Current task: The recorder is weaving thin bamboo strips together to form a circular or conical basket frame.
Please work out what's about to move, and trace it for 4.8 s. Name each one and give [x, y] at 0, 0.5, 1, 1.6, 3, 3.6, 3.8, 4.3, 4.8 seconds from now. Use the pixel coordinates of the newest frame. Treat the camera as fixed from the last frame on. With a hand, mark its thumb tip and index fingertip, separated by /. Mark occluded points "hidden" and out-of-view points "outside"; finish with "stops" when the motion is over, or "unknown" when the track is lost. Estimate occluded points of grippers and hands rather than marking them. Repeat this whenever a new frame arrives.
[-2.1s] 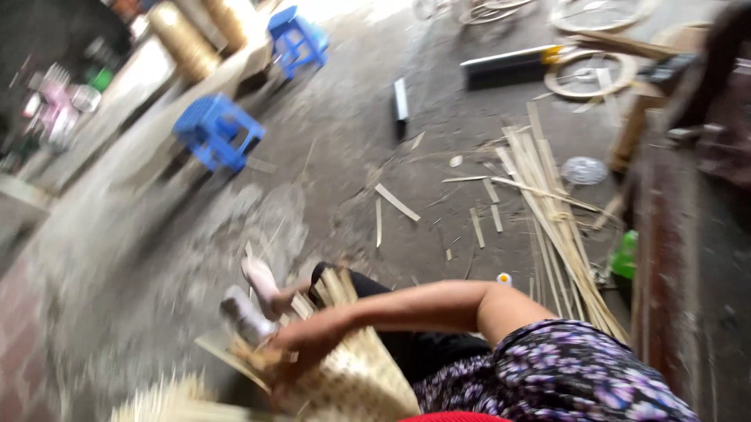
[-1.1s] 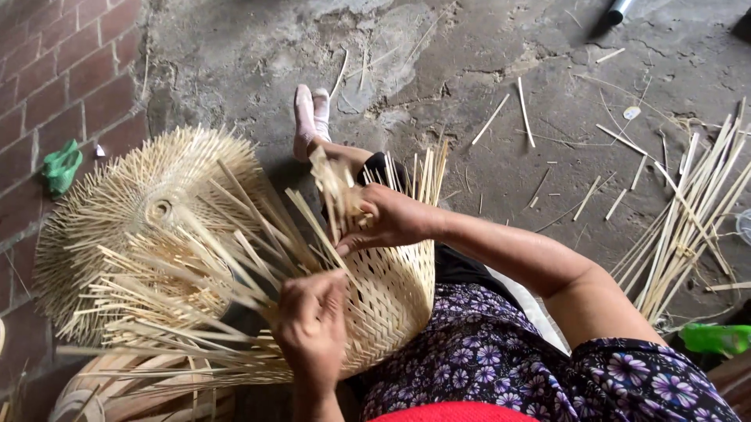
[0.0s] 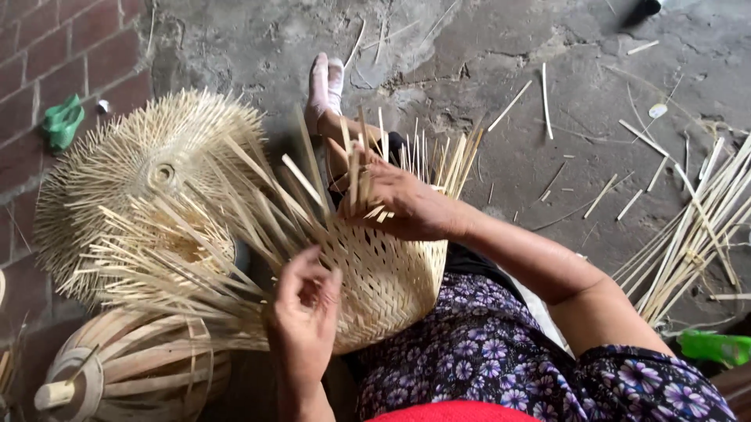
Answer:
partly woven bamboo basket with long loose strips: [356, 279] [356, 280] [362, 280] [366, 272] [357, 272] [356, 268] [358, 270] [366, 265] [370, 261]
left hand: [326, 269]/[302, 245] [335, 269]/[320, 266] [347, 265]/[336, 257] [356, 260]/[346, 260] [324, 262]/[295, 242] [338, 273]/[314, 265] [338, 268]/[321, 255] [359, 272]/[353, 270] [359, 270]/[362, 267]
right hand: [357, 229]/[348, 218] [362, 230]/[355, 222] [366, 228]/[347, 221] [354, 219]/[329, 203] [360, 227]/[352, 212] [360, 219]/[353, 207] [356, 226]/[357, 219] [360, 225]/[348, 204] [375, 224]/[374, 207]

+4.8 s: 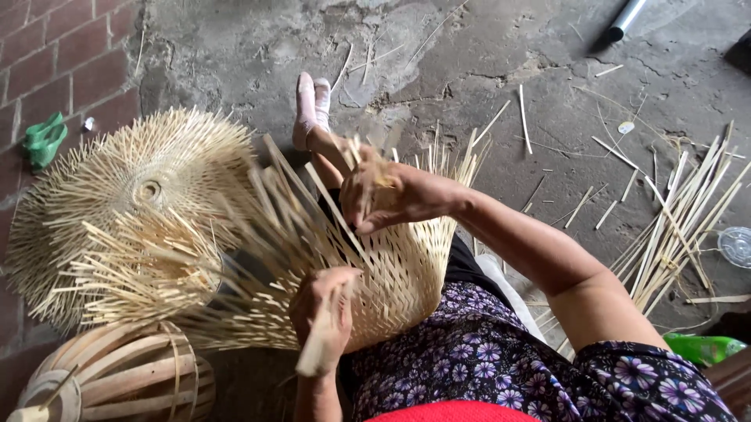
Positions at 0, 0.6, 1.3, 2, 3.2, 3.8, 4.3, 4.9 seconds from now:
partly woven bamboo basket with long loose strips: [361, 270] [366, 274] [369, 269] [374, 261] [366, 263] stops
left hand: [350, 280]/[353, 276] [354, 268]/[348, 267] [359, 269]/[363, 266] [370, 264]/[373, 256] [320, 270]/[297, 249] [338, 262]/[303, 239] [348, 265]/[331, 249] [351, 282]/[341, 270]
right hand: [366, 233]/[365, 217] [369, 243]/[357, 223] [355, 222]/[365, 209] [350, 234]/[354, 217] [395, 211]/[392, 201] [371, 214]/[372, 197] [356, 206]/[371, 195] [356, 208]/[368, 199]

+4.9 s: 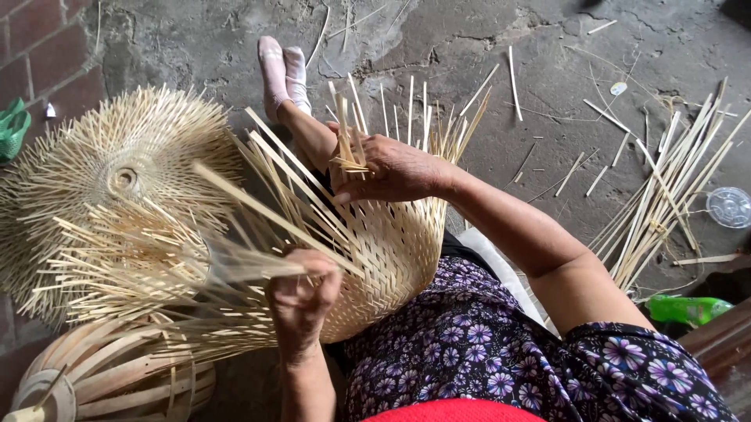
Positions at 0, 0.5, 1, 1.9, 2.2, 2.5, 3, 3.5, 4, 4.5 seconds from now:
partly woven bamboo basket with long loose strips: [352, 256] [354, 253] [358, 265] [360, 266] [360, 264] [358, 264] [359, 268] [359, 262] [368, 262] [385, 248]
left hand: [338, 275]/[326, 265] [359, 257]/[360, 263] [354, 251]/[341, 245] [353, 253]/[345, 246] [354, 249]/[346, 243] [350, 248]/[342, 245] [348, 248]/[346, 244] [351, 256]/[341, 246] [361, 255]/[358, 249] [359, 252]/[371, 232]
right hand: [338, 199]/[351, 187] [351, 216]/[339, 201] [364, 228]/[352, 218] [353, 227]/[346, 203] [350, 219]/[340, 192] [350, 227]/[354, 193] [347, 220]/[339, 167] [360, 196]/[347, 193] [354, 205]/[335, 162] [354, 187]/[351, 160]

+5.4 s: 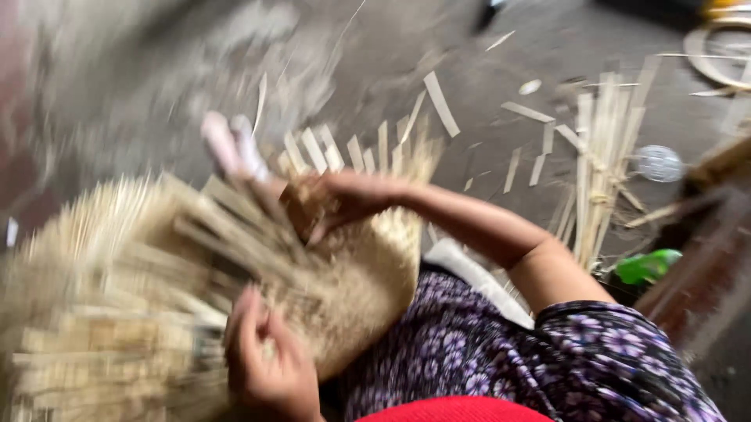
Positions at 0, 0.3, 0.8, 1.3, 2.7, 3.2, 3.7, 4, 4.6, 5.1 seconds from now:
partly woven bamboo basket with long loose strips: [326, 293] [321, 302] [319, 301] [320, 304] [383, 267] [390, 269] [369, 303] [338, 309] [332, 308] [331, 299]
left hand: [271, 308]/[258, 300] [292, 308]/[271, 292] [302, 302]/[281, 282] [293, 303]/[257, 287] unknown
right hand: [316, 241]/[305, 231] [301, 255]/[287, 235] [304, 248]/[289, 227] [301, 257]/[293, 236] [300, 265]/[280, 251] [306, 262]/[314, 247] [365, 220]/[358, 206] [331, 279]/[319, 270] [295, 248]/[283, 234] [311, 264]/[317, 239]

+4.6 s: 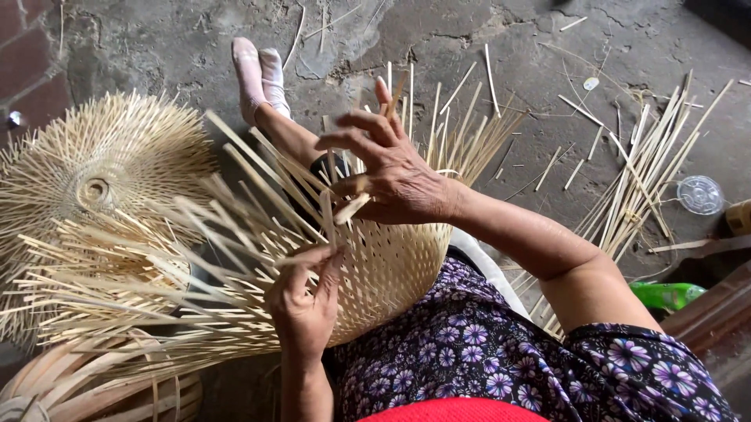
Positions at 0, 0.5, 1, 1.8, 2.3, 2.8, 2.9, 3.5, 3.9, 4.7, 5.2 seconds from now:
partly woven bamboo basket with long loose strips: [358, 267] [355, 258] [354, 260] [354, 267] [345, 263] [340, 270] [341, 268] [346, 263] [350, 261] stops
left hand: [339, 255]/[329, 254] [359, 254]/[355, 250] [357, 250]/[359, 250] [340, 248]/[327, 251] [292, 274]/[269, 254] [311, 256]/[261, 223] [315, 257]/[277, 225] [331, 262]/[316, 250] [340, 257]/[344, 255] [347, 254]/[332, 249] [343, 255]/[340, 254]
right hand: [333, 197]/[325, 179] [340, 218]/[348, 192] [331, 223]/[336, 203] [336, 224]/[327, 213] [340, 208]/[338, 188] [338, 218]/[342, 198] [337, 219]/[342, 199] [335, 208]/[330, 188] [343, 211]/[349, 192] [347, 219]/[336, 201] [344, 208]/[338, 184]

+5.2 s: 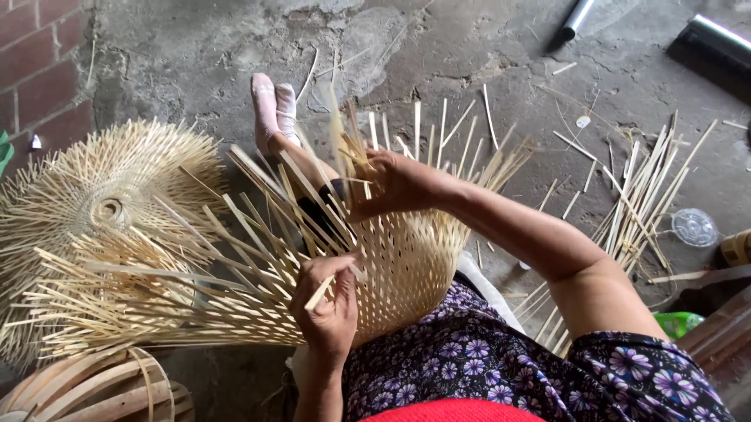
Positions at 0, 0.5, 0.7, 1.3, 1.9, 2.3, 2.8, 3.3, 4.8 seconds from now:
left hand: [352, 264]/[350, 263] [355, 261]/[344, 256] [358, 259]/[341, 254] [347, 268]/[332, 252] [332, 251]/[304, 222] [341, 257]/[331, 249] [353, 257]/[357, 260] [353, 254]/[341, 246] [323, 262]/[293, 229]
right hand: [355, 220]/[350, 198] [359, 236]/[346, 199] [361, 231]/[349, 211] [354, 205]/[346, 184] [359, 205]/[345, 177] [341, 197]/[337, 194] [344, 230]/[343, 209] [345, 206]/[348, 188] [347, 212]/[356, 196]

